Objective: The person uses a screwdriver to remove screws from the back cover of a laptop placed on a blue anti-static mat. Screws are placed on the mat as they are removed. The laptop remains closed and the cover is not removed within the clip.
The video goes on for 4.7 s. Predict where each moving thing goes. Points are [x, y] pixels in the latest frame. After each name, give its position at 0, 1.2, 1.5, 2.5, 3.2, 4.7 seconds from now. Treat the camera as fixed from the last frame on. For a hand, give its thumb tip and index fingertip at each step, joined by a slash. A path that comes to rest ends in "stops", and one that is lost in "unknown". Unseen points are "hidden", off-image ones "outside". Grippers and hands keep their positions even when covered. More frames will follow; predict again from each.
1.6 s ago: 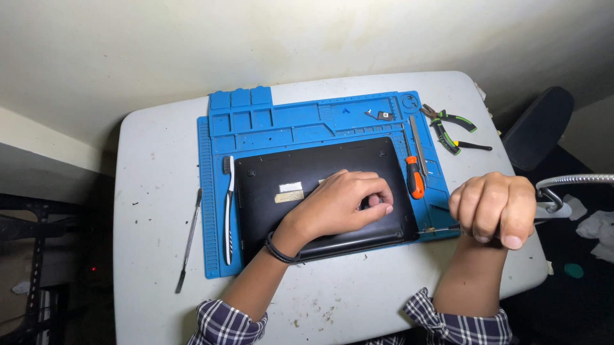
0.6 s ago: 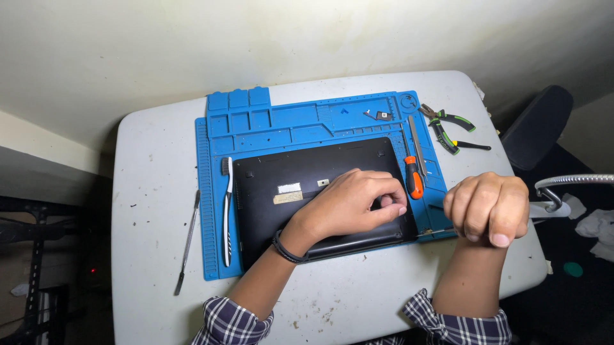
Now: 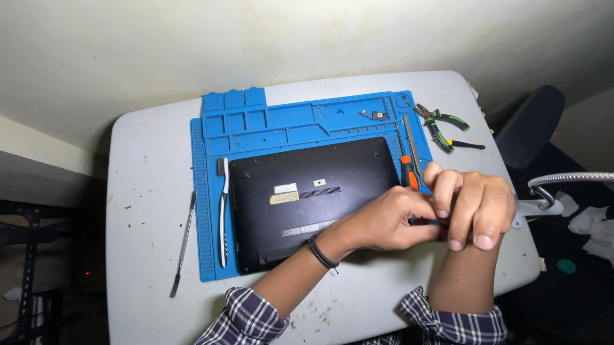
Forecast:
thin black screwdriver with blue cap: [439, 222] [454, 213] [458, 210] [452, 204] hidden [456, 209]
left hand: [445, 235]/[445, 231] [448, 223]/[443, 216] [450, 228]/[436, 213] [448, 222]/[432, 205] [450, 222]/[442, 213] [457, 227]/[437, 214]
right hand: [485, 229]/[483, 248] [487, 219]/[490, 227] [473, 223]/[488, 213] [468, 212]/[471, 195] [472, 197]/[475, 192] [479, 209]/[479, 201]

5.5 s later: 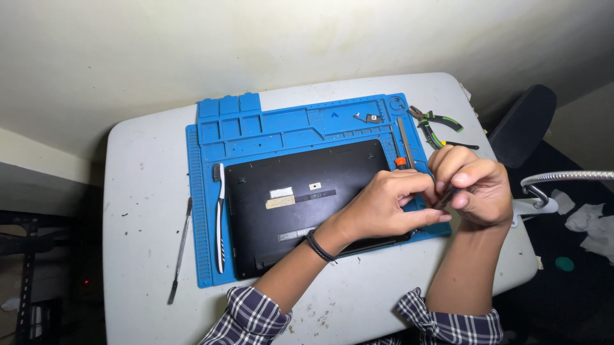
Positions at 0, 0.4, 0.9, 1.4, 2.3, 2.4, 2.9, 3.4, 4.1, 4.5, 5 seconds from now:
thin black screwdriver with blue cap: [443, 199] [441, 197] [446, 205] [447, 206] [442, 198] [443, 193] [425, 210] [408, 215] [411, 155] [395, 147] [394, 148]
left hand: [446, 216]/[427, 208] [443, 216]/[426, 206] [449, 224]/[430, 211] [449, 224]/[433, 215] [444, 211]/[429, 204] [444, 210]/[429, 202] [434, 211]/[420, 208] [415, 215]/[413, 215] [366, 158]/[376, 166] [333, 179]/[333, 175] [358, 174]/[357, 170]
right hand: [458, 200]/[458, 184] [453, 196]/[457, 182] [460, 207]/[466, 194] [459, 214]/[471, 198] [459, 197]/[456, 188] [459, 191]/[454, 182] [432, 172]/[423, 162] [414, 183]/[412, 174] [465, 122]/[464, 119] [454, 118]/[456, 117] [433, 123]/[437, 121]

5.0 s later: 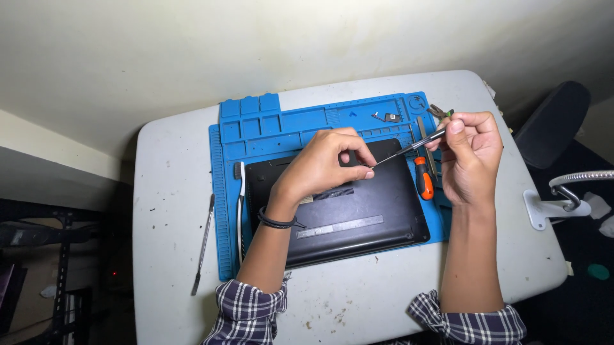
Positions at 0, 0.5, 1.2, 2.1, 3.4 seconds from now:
black laptop: [335, 203] [335, 203] [335, 203] [328, 204] [343, 177]
thin black screwdriver with blue cap: [411, 148] [432, 163] [418, 194] [402, 142] [402, 142]
left hand: [374, 173]/[373, 169] [333, 155]/[333, 149] [278, 172]/[259, 162] [280, 180]/[251, 166] [288, 179]/[222, 154]
right hand: [451, 123]/[456, 120] [474, 103]/[472, 101] [404, 141]/[407, 137] [377, 161]/[406, 165] [447, 154]/[458, 142]

